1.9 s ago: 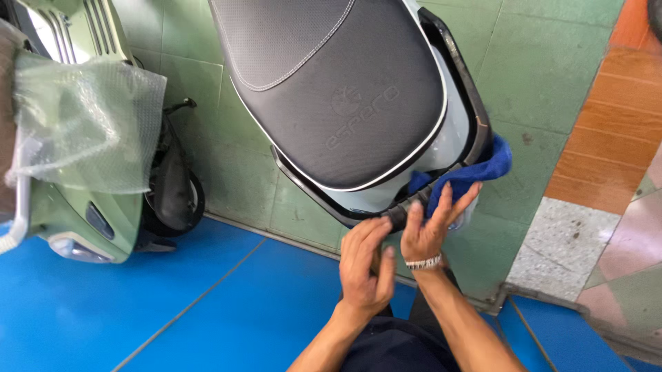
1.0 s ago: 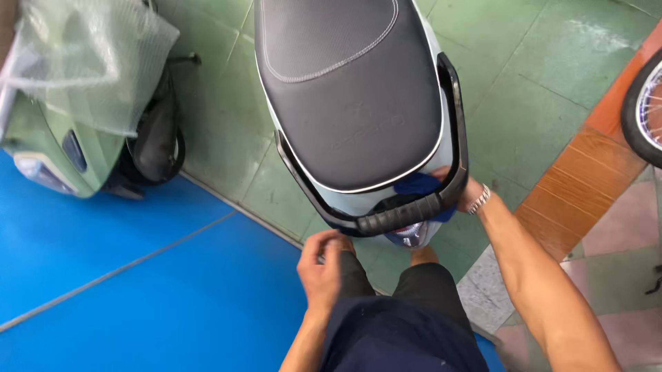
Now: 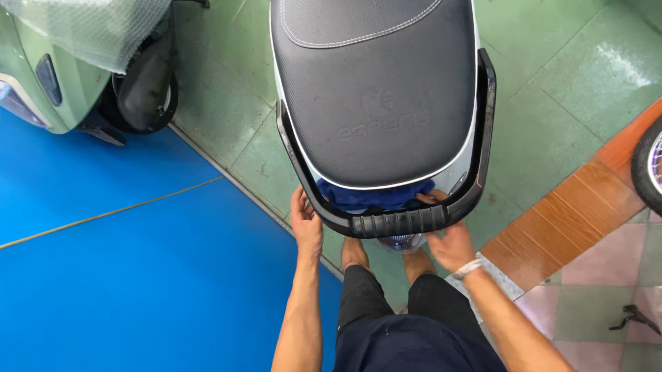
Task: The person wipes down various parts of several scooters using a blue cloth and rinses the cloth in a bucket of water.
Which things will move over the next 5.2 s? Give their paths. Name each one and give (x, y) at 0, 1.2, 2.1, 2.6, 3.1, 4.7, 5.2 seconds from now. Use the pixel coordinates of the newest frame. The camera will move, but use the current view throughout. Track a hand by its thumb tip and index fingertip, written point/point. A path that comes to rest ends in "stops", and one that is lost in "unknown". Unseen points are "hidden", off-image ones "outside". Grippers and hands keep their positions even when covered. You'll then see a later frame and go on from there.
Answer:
blue cloth: (374, 196) (459, 254) (456, 207) (471, 148) (472, 138) outside outside
left hand: (321, 203)/(306, 185) (452, 284)/(431, 272) (369, 283)/(371, 285) (441, 301)/(436, 292) (458, 131)/(463, 106) outside outside
right hand: (425, 230)/(422, 204) (484, 247)/(486, 251) (431, 226)/(445, 204) (441, 170)/(452, 140) (445, 155)/(465, 132) (388, 6)/(379, 2) outside

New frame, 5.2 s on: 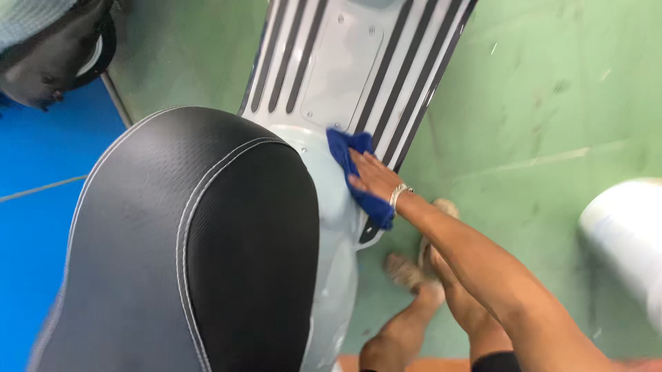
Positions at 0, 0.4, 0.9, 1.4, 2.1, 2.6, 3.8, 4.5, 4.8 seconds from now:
blue cloth: (358, 176) (392, 70) (375, 133) (386, 151) (437, 86) (379, 203) (406, 229) (379, 234) (385, 204)
left hand: (292, 353)/(275, 333) (400, 215)/(389, 199) (403, 168)/(397, 164) (403, 190)/(400, 184) (386, 224)/(381, 221) (389, 248)/(385, 245) (391, 264)/(390, 258) (390, 239)/(372, 241) (370, 205)/(366, 204)
right hand: (338, 178)/(336, 151) (410, 61)/(402, 40) (396, 157)/(374, 136) (403, 167)/(386, 155) (441, 110)/(438, 79) (391, 210)/(374, 186) (409, 212)/(379, 202) (410, 198)/(395, 192) (432, 176)/(419, 169)

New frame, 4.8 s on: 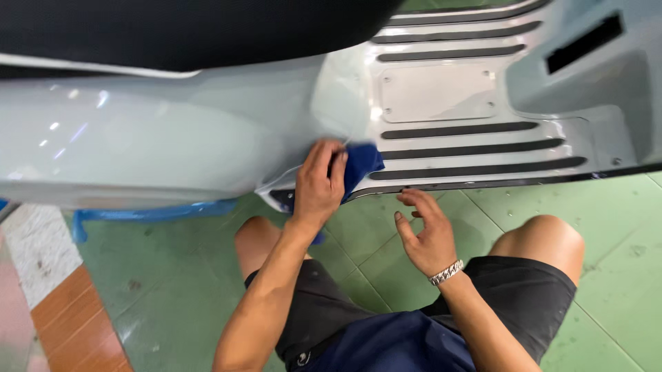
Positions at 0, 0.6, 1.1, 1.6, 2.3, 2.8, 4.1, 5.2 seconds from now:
blue cloth: (352, 170) (454, 87) (513, 116) (584, 109) (533, 144) (578, 169) (376, 209) (405, 194)
left hand: (343, 152)/(342, 147) (462, 104)/(465, 69) (488, 134)/(504, 113) (583, 140)/(580, 136) (523, 185)/(547, 146) (574, 190)/(590, 159) (362, 200)/(376, 190) (359, 123)/(363, 135)
right hand: (399, 213)/(401, 196) (475, 240)/(479, 224) (481, 237)/(482, 223) (458, 238)/(458, 230) (456, 248)/(457, 238) (446, 253)/(445, 244) (428, 236)/(441, 195) (461, 200)/(446, 197)

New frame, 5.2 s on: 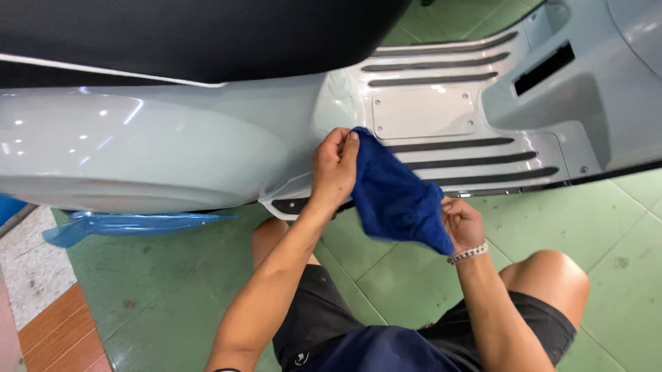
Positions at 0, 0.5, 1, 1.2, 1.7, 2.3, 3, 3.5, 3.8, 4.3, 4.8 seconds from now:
blue cloth: (397, 196) (413, 152) (339, 138) (334, 162) (353, 85) (251, 130) (321, 132) (445, 139) (546, 132) (530, 130) (515, 215)
left hand: (355, 130)/(359, 141) (337, 177)/(331, 164) (309, 150)/(314, 136) (312, 152)/(317, 139) (291, 188)/(292, 175) (209, 201)/(204, 191) (268, 184)/(254, 176) (433, 171)/(434, 154) (470, 189)/(474, 171) (486, 202)/(489, 187) (506, 188)/(505, 168)
right hand: (449, 205)/(436, 202) (387, 132)/(382, 116) (368, 109)/(356, 112) (398, 112)/(414, 99) (374, 53)/(370, 37) (229, 165)/(221, 126) (329, 127)/(340, 101) (459, 150)/(451, 127) (568, 149)/(577, 124) (529, 157)/(542, 126) (533, 194)/(527, 174)

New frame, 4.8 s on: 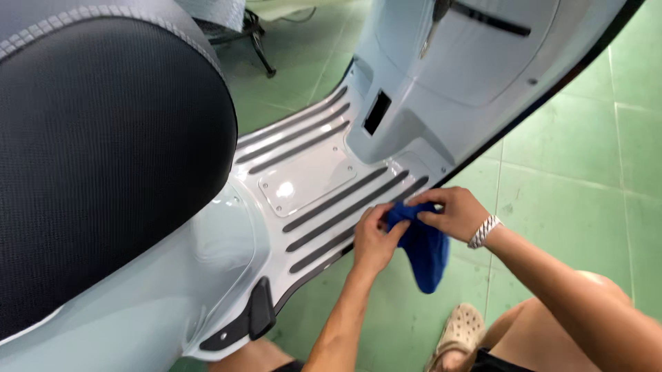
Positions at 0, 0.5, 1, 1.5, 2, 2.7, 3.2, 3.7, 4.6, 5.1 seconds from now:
blue cloth: (422, 240) (436, 192) (615, 51) outside (652, 23) hidden hidden outside (411, 131) (420, 152)
pair of black-headed keys: (439, 12) (439, 12) (439, 12) outside outside outside outside stops
left hand: (403, 222)/(394, 205) (410, 140)/(418, 130) (521, 78)/(516, 88) outside outside unknown
right hand: (424, 217)/(411, 202) (411, 154)/(406, 123) (661, 39)/(655, 10) outside outside unknown

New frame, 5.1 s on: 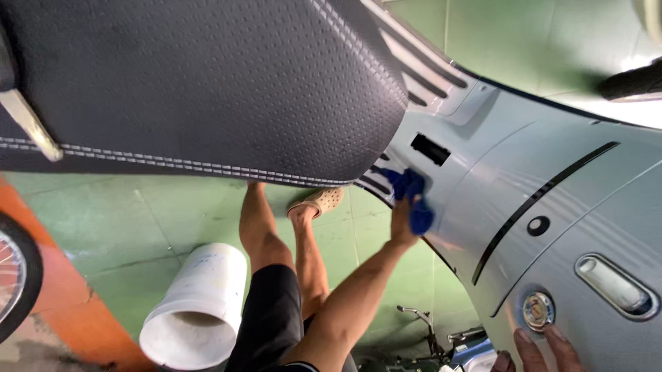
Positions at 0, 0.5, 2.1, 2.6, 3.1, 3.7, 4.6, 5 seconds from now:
blue cloth: (412, 196) (450, 230) (452, 108) (452, 107) outside outside outside outside
left hand: (424, 202)/(414, 185) (472, 240)/(451, 215) (464, 121)/(463, 112) (461, 135)/(463, 122) outside outside outside outside
right hand: (510, 357)/(512, 345) (522, 370)/(533, 354) unknown

